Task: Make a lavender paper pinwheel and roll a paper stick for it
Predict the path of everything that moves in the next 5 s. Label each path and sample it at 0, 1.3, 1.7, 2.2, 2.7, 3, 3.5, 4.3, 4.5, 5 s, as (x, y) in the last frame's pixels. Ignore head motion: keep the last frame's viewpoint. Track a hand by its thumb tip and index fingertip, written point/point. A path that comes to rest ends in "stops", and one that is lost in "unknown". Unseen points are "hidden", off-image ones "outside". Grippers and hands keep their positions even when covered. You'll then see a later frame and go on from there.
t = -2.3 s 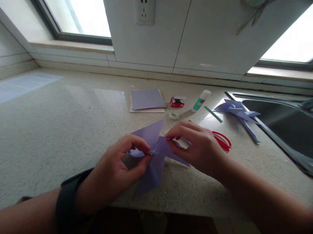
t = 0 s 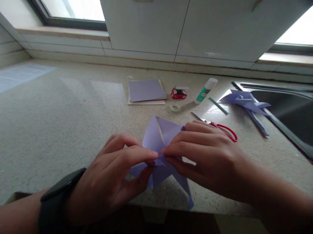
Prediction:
lavender paper pinwheel: (160, 158) (159, 160) (158, 160) (162, 157) (168, 158) (169, 161) (171, 163) (166, 162) (165, 165) (164, 162)
left hand: (145, 167)/(156, 156) (148, 167)/(155, 156) (152, 168)/(156, 162) (148, 165)/(152, 167) (154, 173)/(159, 177) (156, 178)/(159, 181) (157, 179)/(160, 182) (148, 167)/(151, 172) (149, 171)/(152, 176) (151, 166)/(158, 167)
right hand: (168, 159)/(167, 158) (166, 164)/(166, 164) (167, 163)/(167, 166) (211, 130)/(200, 124) (173, 129)/(169, 123) (181, 134)/(168, 121) (173, 132)/(173, 132) (175, 138)/(172, 141) (171, 145)/(170, 145) (165, 152)/(170, 146)

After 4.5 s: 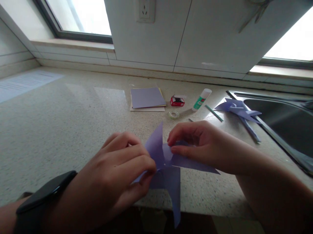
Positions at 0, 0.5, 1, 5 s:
lavender paper pinwheel: (164, 167) (164, 163) (162, 162) (149, 180)
left hand: (151, 172)/(153, 176) (152, 168)/(159, 168) (152, 166)/(157, 165) unknown
right hand: (169, 149)/(169, 149) (165, 154)/(169, 150) (163, 157)/(167, 153) (183, 201)/(170, 194)

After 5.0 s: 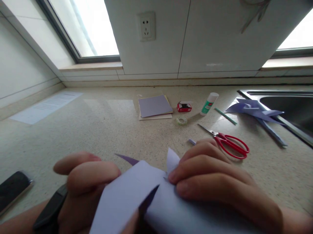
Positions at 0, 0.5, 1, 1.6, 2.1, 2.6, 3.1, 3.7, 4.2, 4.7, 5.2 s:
lavender paper pinwheel: (159, 189) (168, 188) (153, 150) (155, 144) (163, 154) (170, 145) (168, 145) (170, 146) (176, 149) (181, 156) (179, 150)
right hand: (192, 210)/(178, 202) (199, 200)/(189, 184) (192, 164)/(200, 140) (172, 161)/(180, 171) (178, 164)/(178, 174) (179, 152)/(177, 158) (172, 153)/(171, 154) (171, 151)/(169, 151) (172, 152)/(168, 150) unknown

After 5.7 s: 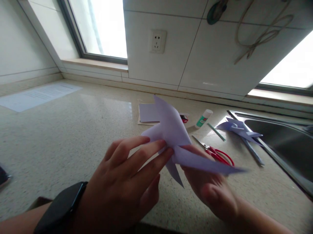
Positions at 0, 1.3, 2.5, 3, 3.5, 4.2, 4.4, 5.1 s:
lavender paper pinwheel: (174, 144) (172, 143) (226, 119) hidden hidden (213, 119) (209, 121) (207, 125)
short rolled lavender paper stick: hidden hidden (195, 160) (192, 157) (181, 156) (201, 144) (199, 145) (200, 136)
left hand: (153, 169)/(171, 153) (163, 152)/(158, 142) (166, 128)/(168, 127) (187, 156)/(185, 154) (180, 160)/(178, 160) (206, 138)/(198, 139) (206, 137)/(198, 138) (202, 139)/(201, 142)
right hand: (197, 189)/(184, 147) (173, 147)/(173, 149) (226, 117)/(227, 118) unknown

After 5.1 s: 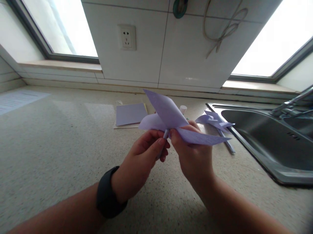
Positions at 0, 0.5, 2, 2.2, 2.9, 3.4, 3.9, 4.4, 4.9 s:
lavender paper pinwheel: (171, 124) (170, 125) (165, 129) (164, 128) (165, 130) (165, 129) (167, 131) stops
short rolled lavender paper stick: (165, 136) (166, 137) (160, 141) (159, 141) (162, 142) stops
left hand: (165, 139)/(166, 142) (167, 139)/(163, 143) (157, 142)/(157, 143) (156, 140)/(156, 142) (156, 143)/(158, 143) (155, 142)/(158, 141) (155, 144)/(158, 143) stops
right hand: (171, 130)/(171, 137) (169, 133)/(170, 140) (168, 137)/(167, 143) (169, 137)/(168, 142) (171, 138)/(169, 143) (170, 139)/(168, 142) (169, 142)/(166, 144) (166, 145)/(169, 147) (166, 144)/(165, 143)

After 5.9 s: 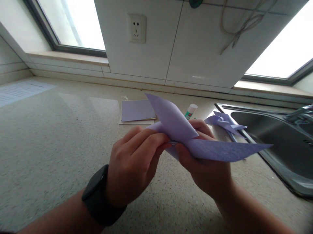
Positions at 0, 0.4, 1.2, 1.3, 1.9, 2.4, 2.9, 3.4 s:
lavender paper pinwheel: (178, 133) (176, 128) (179, 133) (181, 136) (163, 117) (166, 107) (167, 105) (160, 101)
short rolled lavender paper stick: (172, 143) (172, 139) (166, 133) (167, 132) hidden hidden hidden hidden
left hand: (167, 144)/(169, 142) (168, 142)/(168, 140) (164, 137)/(165, 132) (163, 136)/(165, 131) (165, 132)/(166, 129) (165, 128)/(161, 122) (164, 128)/(160, 126) (162, 125)/(158, 122)
right hand: (176, 143)/(177, 143) (175, 142)/(178, 145) (175, 139)/(173, 133) (178, 139)/(173, 134) (187, 120)/(184, 120) (192, 121)/(186, 119) (184, 127)/(182, 124) (181, 133)/(177, 123)

